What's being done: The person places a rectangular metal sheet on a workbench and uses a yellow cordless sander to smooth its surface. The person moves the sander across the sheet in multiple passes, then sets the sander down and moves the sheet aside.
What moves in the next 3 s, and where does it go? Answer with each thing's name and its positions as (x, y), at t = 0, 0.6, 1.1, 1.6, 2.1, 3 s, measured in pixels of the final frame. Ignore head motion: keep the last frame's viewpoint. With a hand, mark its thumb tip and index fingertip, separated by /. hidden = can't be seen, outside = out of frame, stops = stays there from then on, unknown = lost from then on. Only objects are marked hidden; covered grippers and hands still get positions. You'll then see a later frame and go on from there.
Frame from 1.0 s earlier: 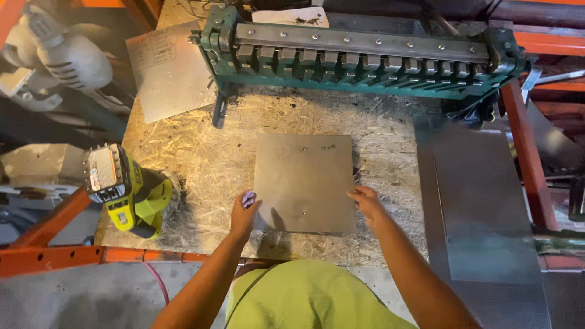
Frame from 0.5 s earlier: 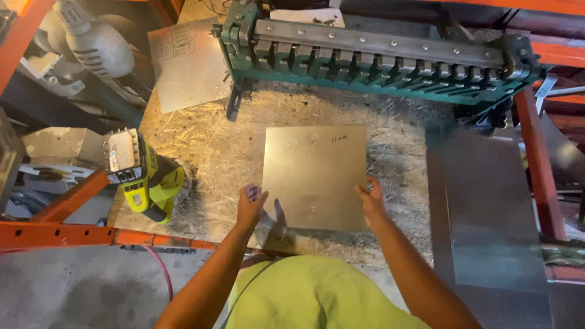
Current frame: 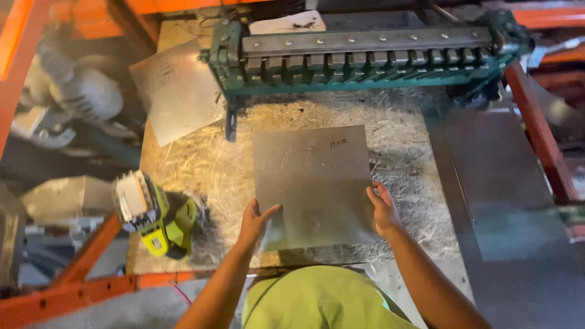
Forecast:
square metal sheet marked 12x12: (314, 187) (382, 204) (473, 175) (474, 169) (481, 165) (486, 159)
left hand: (282, 206)/(272, 198) (346, 210)/(337, 213) (449, 193)/(425, 178) (452, 185)/(441, 180) (452, 182)/(433, 170) (459, 210)/(457, 186)
right hand: (365, 188)/(364, 184) (431, 217)/(448, 216) (521, 172)/(545, 172) (506, 168)/(537, 158) (509, 172)/(537, 160) (507, 168)/(524, 158)

